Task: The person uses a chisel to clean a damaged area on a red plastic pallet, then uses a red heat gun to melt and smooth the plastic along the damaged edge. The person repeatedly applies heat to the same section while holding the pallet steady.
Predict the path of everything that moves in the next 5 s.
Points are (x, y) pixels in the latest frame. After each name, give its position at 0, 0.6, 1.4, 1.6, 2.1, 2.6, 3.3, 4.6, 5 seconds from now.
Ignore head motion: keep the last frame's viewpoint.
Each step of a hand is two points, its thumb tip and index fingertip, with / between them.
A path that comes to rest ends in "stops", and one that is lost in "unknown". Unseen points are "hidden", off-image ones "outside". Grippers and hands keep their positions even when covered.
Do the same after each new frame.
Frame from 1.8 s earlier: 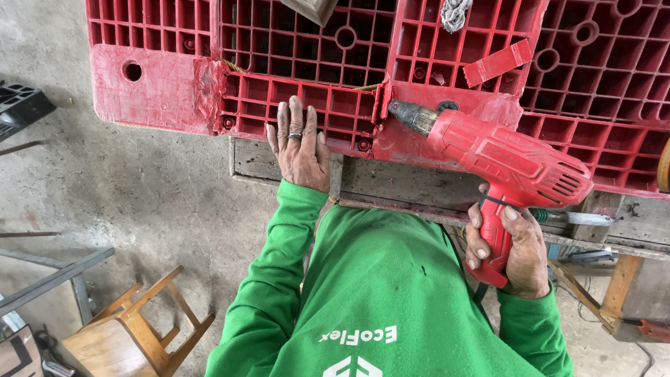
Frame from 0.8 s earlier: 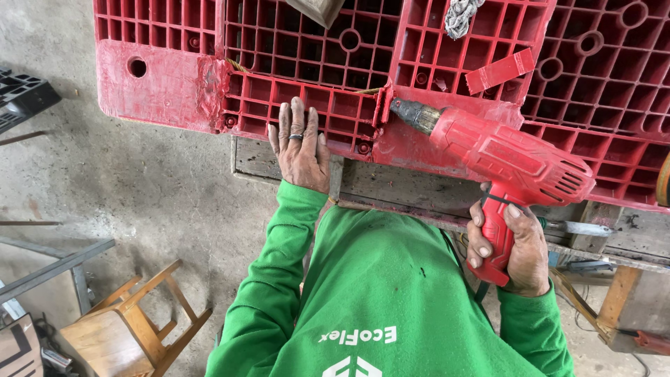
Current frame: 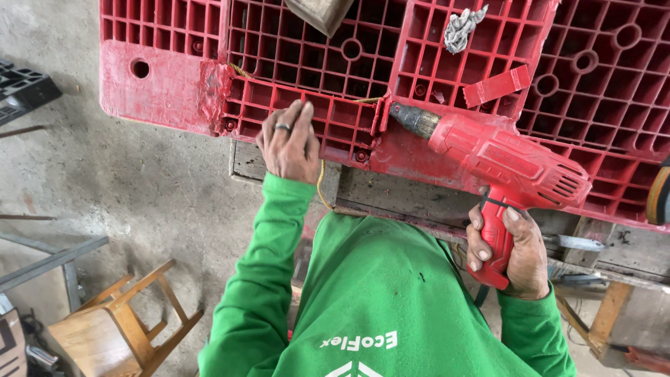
red heat gun: (505, 163) (498, 155) (479, 190) (468, 200) (453, 206) (453, 199) (447, 191) (471, 187) (476, 183)
left hand: (309, 127)/(307, 105) (312, 79)/(309, 71) (318, 86)/(317, 71) (318, 87)/(318, 69) (318, 88)/(321, 70) (315, 83)/(316, 66) (299, 73)/(303, 55) (308, 77)/(308, 60) (307, 77)/(307, 65)
right hand: (515, 212)/(485, 196) (509, 202)/(481, 209) (470, 240)/(453, 215) (456, 246)/(443, 230) (437, 253)/(427, 230) (437, 243)/(425, 225) (421, 237)/(409, 229) (457, 238)/(447, 209) (463, 234)/(452, 205)

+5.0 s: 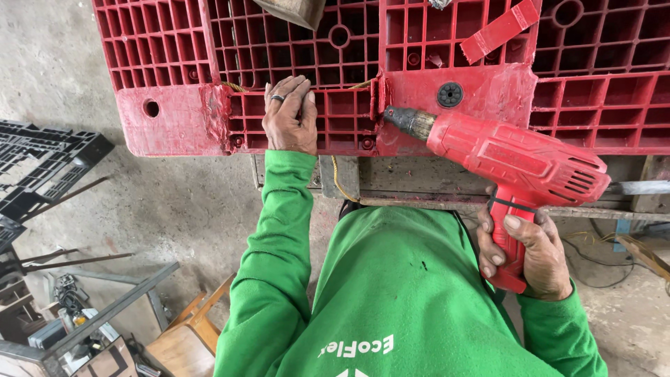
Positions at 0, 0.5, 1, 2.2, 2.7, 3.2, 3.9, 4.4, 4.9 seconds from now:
red heat gun: (515, 159) (518, 143) (519, 132) (524, 114) (530, 118) (530, 130) (522, 133) stops
left hand: (310, 94)/(307, 82) (309, 97)/(308, 87) (309, 98)/(309, 89) (308, 102)/(307, 94) (306, 105)/(305, 95) (306, 100)/(305, 92) stops
right hand: (511, 220)/(492, 188) (515, 203)/(493, 173) (521, 192)/(497, 165) (531, 175)/(509, 167) (540, 178)/(512, 152) (535, 193)/(510, 162) (526, 195)/(503, 165) stops

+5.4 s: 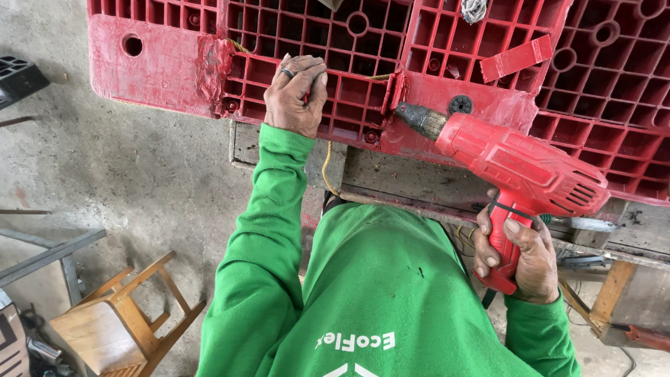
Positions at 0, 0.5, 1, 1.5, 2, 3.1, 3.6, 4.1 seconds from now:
red heat gun: (520, 165) (521, 165) (521, 164) (520, 162) (521, 160) (521, 155) stops

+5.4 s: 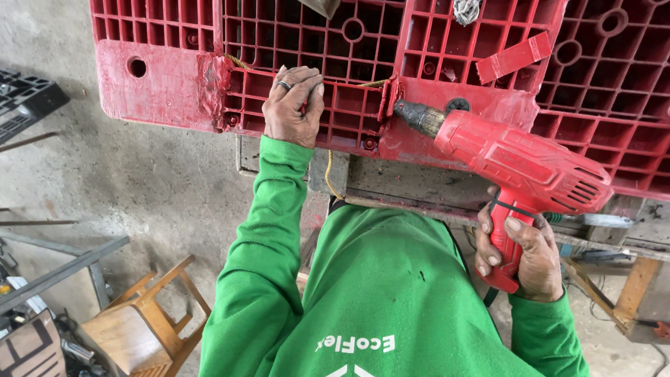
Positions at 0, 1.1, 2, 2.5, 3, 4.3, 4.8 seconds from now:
red heat gun: (521, 163) (406, 240) (374, 203) (353, 192) (308, 171) (271, 155) (271, 155)
left hand: (319, 86)/(319, 77) (321, 98)/(325, 77) (314, 110)/(316, 83) (313, 112)/(316, 86) (252, 167)/(302, 136) unknown
right hand: (514, 223)/(495, 189) (368, 291)/(376, 261) (382, 254)/(378, 227) (321, 257)/(351, 221) (296, 258)/(332, 204) (256, 243)/(286, 181) (255, 242)/(283, 184)

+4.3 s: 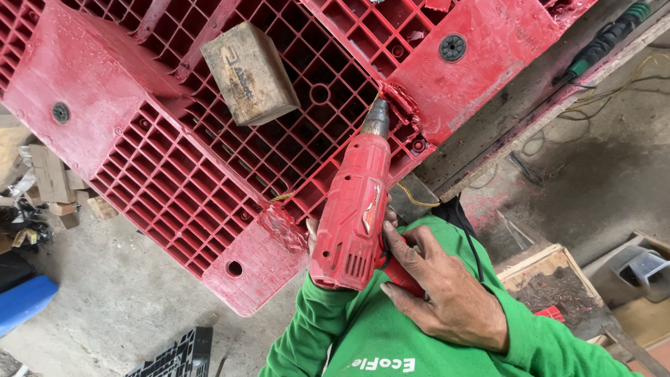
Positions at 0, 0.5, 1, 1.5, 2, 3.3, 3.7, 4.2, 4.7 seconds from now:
red heat gun: (358, 206) (358, 206) (359, 209) (359, 210) (358, 211) (362, 212) (363, 212) (365, 209) (373, 214)
right hand: (387, 292)/(385, 221) (384, 292)/(383, 225) (384, 296)/(383, 228) (385, 296)/(384, 227) (386, 297)/(384, 228) (393, 298)/(388, 229) (394, 298)/(389, 229) (396, 296)/(391, 226) (401, 300)/(397, 230)

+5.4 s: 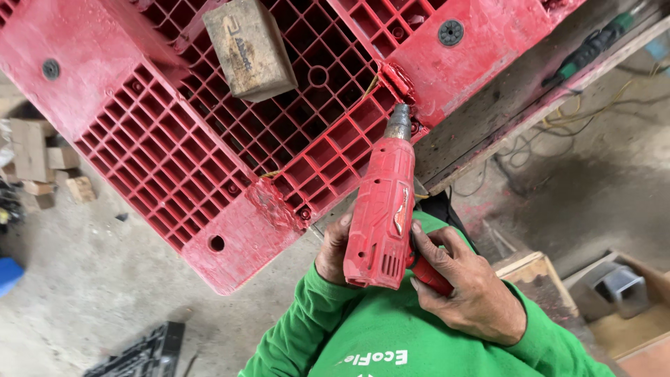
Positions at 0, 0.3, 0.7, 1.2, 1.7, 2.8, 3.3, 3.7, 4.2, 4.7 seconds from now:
red heat gun: (385, 209) (406, 206) (427, 187) (435, 172) (428, 163) (410, 158) (416, 153) stops
left hand: (342, 215)/(392, 194) (365, 202)/(409, 185) (378, 194)/(425, 164) (385, 188)/(422, 155) (376, 177)/(411, 147) (377, 174)/(364, 144) (402, 151)/(388, 128) stops
right hand: (416, 286)/(409, 224) (439, 282)/(431, 221) (461, 263)/(455, 201) (468, 253)/(468, 184) (457, 250)/(464, 174) (440, 244)/(450, 163) stops

